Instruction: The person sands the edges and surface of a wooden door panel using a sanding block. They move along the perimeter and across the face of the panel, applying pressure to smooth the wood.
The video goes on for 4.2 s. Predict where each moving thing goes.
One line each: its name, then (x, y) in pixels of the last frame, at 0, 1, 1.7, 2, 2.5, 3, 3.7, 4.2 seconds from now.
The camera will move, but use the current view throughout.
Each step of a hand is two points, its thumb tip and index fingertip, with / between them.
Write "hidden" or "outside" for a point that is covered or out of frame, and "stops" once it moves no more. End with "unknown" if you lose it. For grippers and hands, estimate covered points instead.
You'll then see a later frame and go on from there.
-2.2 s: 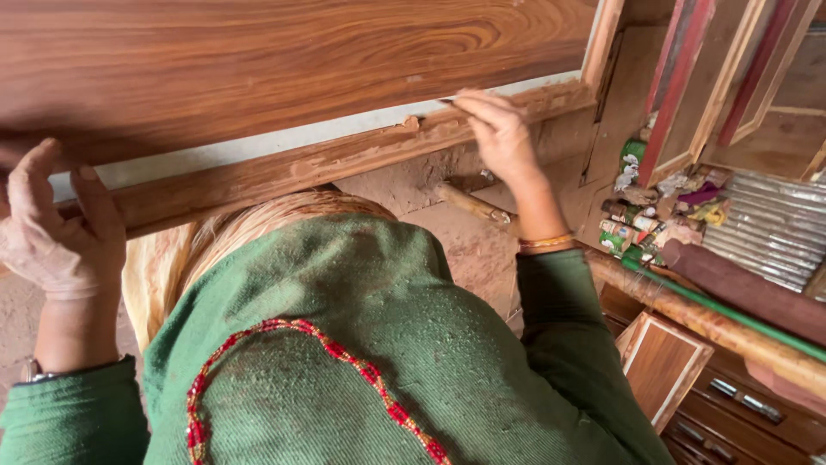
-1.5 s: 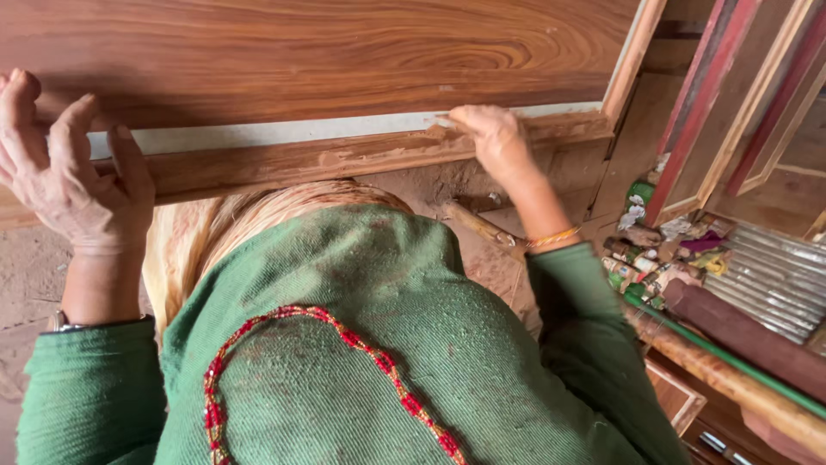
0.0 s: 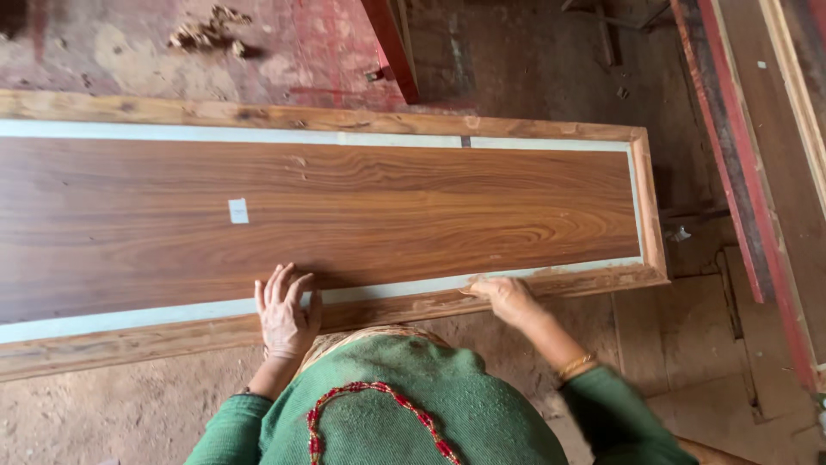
small flat tan sanding piece (scraper card): (472, 289) (486, 255) (544, 255) (561, 257) (549, 262) (506, 272) (480, 272) (476, 280)
left hand: (317, 293)/(309, 274) (271, 313)/(262, 295) (269, 312)/(261, 293) (274, 312)/(267, 292) (307, 308)/(300, 288) (330, 310)/(320, 291) (321, 303)/(311, 285) (318, 304)/(309, 285)
right hand: (484, 290)/(468, 285) (500, 257)/(490, 254) (545, 258)/(540, 253) (556, 257)/(570, 257) (547, 264)/(561, 265) (507, 276)/(519, 278) (488, 280)/(481, 269) (490, 287)/(472, 284)

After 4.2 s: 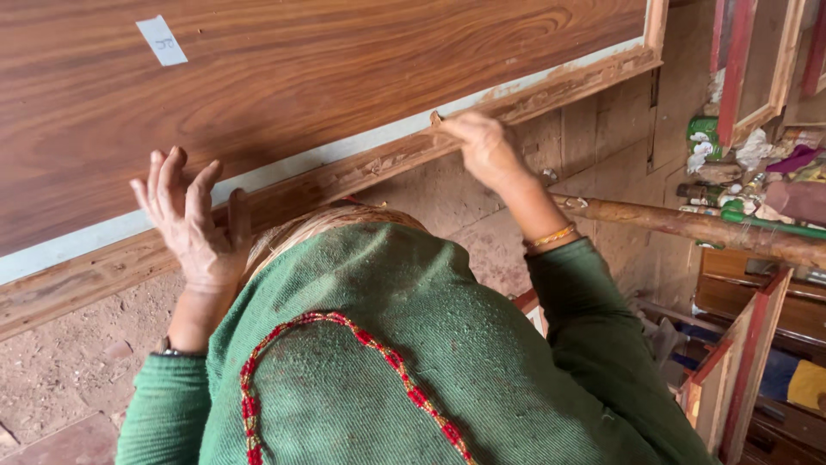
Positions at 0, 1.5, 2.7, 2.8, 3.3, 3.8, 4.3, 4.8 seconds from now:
small flat tan sanding piece (scraper card): (441, 124) (422, 133) (535, 80) (616, 75) (600, 74) (588, 73) (577, 72) (547, 75)
left hand: (238, 187)/(216, 164) (241, 164)/(219, 133) (224, 167)/(200, 138) (209, 174)/(182, 145) (164, 197)/(126, 173) (171, 205)/(137, 180) (247, 193)/(210, 159) (246, 193)/(209, 153)
right hand: (459, 132)/(437, 130) (431, 124)/(414, 128) (529, 82)/(523, 69) (607, 77)/(605, 70) unknown

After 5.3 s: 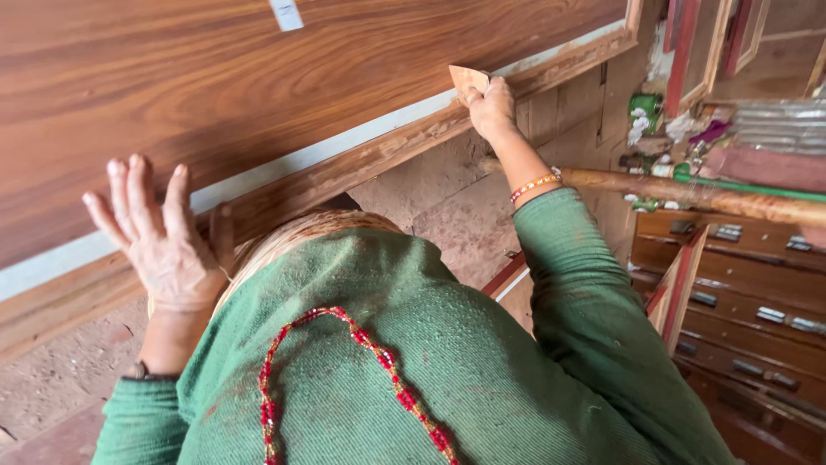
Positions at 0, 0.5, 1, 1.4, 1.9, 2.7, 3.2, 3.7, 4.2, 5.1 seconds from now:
small flat tan sanding piece (scraper card): (469, 83) (392, 110) (393, 134) (440, 112) (431, 126) (395, 142) (465, 81) (521, 79) (527, 63) (501, 79)
left hand: (224, 206)/(182, 173) (189, 211)/(141, 180) (158, 215)/(104, 175) (147, 216)/(93, 186) (148, 219)/(96, 189) (147, 220)/(97, 190) (155, 229)/(108, 201) (124, 246)/(72, 214) (90, 249)/(31, 229) (161, 248)/(94, 215)
right hand: (469, 88)/(477, 84) (399, 117)/(392, 107) (407, 135)/(396, 122) (444, 120)/(427, 112) (451, 115)/(431, 117) (403, 138)/(385, 140) (468, 90)/(457, 85) (518, 53)/(523, 38) (526, 65)/(537, 52) (499, 84)/(523, 75)

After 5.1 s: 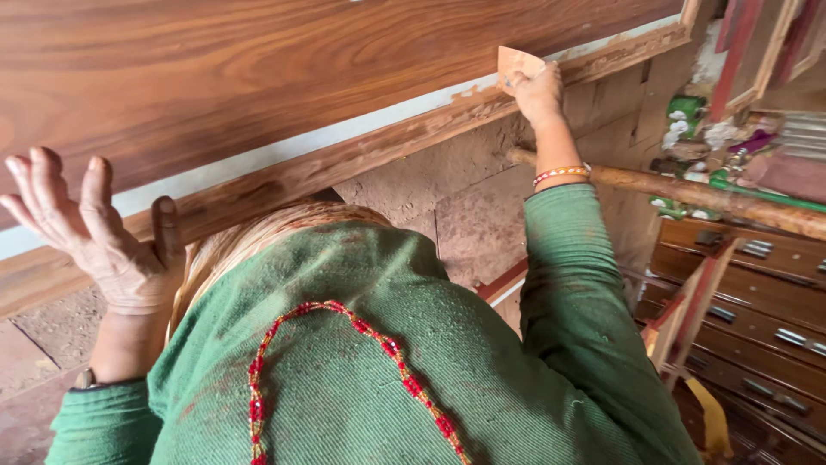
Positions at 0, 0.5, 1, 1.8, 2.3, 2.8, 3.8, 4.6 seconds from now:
small flat tan sanding piece (scraper card): (518, 67) (483, 72) (497, 70) (452, 103) (441, 108) (435, 114) (589, 43) (533, 60)
left hand: (164, 201)/(98, 157) (221, 193)/(187, 145) (188, 212)/(142, 163) (163, 213)/(104, 163) (160, 212)/(105, 168) (161, 205)/(103, 164) (125, 202)/(75, 164) (189, 198)/(147, 155)
right hand: (515, 72)/(540, 64) (478, 77)/(494, 72) (491, 74)/(487, 60) (472, 103)/(455, 92) (448, 102)/(435, 101) (440, 111)/(425, 109) (580, 38)/(595, 26) (527, 57)/(544, 57)

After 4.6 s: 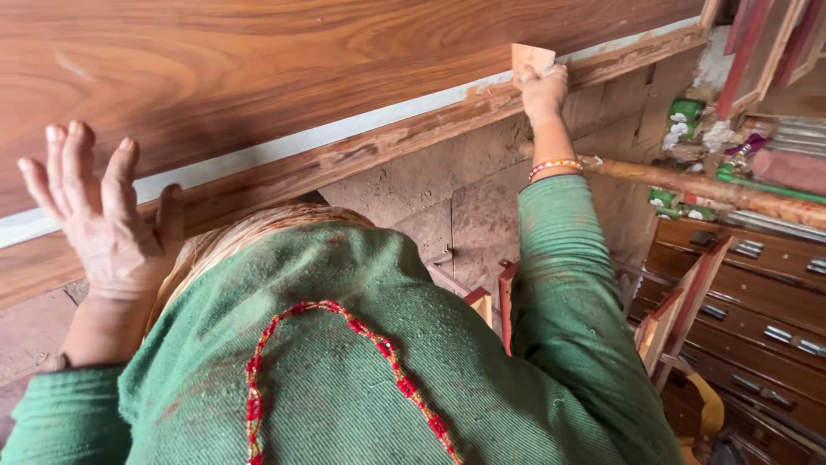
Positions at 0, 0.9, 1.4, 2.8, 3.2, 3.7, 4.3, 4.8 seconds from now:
small flat tan sanding piece (scraper card): (530, 62) (474, 68) (478, 81) (428, 107) (510, 56) (524, 74) (523, 59) (521, 44)
left hand: (172, 191)/(127, 144) (216, 190)/(188, 153) (171, 188)/(131, 145) (123, 188)/(83, 158) (117, 178)/(65, 140) (127, 193)/(87, 159) (144, 179)/(94, 135) (136, 191)/(90, 153)
right hand: (524, 59)/(541, 60) (469, 69)/(472, 63) (474, 83)/(474, 72) (432, 113)/(415, 106) (500, 62)/(491, 50) (523, 80)/(525, 81) (467, 96)/(463, 94) (517, 47)/(521, 32)

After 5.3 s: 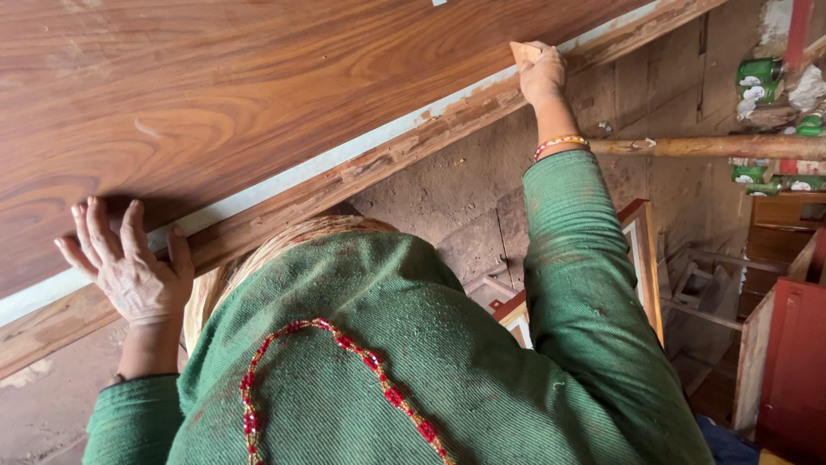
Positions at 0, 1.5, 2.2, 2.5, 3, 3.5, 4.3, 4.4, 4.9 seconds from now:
small flat tan sanding piece (scraper card): (525, 56) (459, 91) (451, 124) (446, 113) (417, 128) (397, 144) outside outside hidden
left hand: (173, 234)/(136, 212) (195, 239)/(164, 210) (179, 240)/(146, 212) (178, 242)/(141, 217) (150, 213)/(97, 184) (109, 130)/(49, 85) (90, 146)/(10, 95) (86, 157)/(2, 108) (61, 204)/outside
right hand: (525, 58)/(530, 43) (465, 98)/(459, 85) (470, 122)/(448, 115) (460, 112)/(441, 112) (435, 122)/(412, 125) (408, 135)/(385, 140) outside outside outside

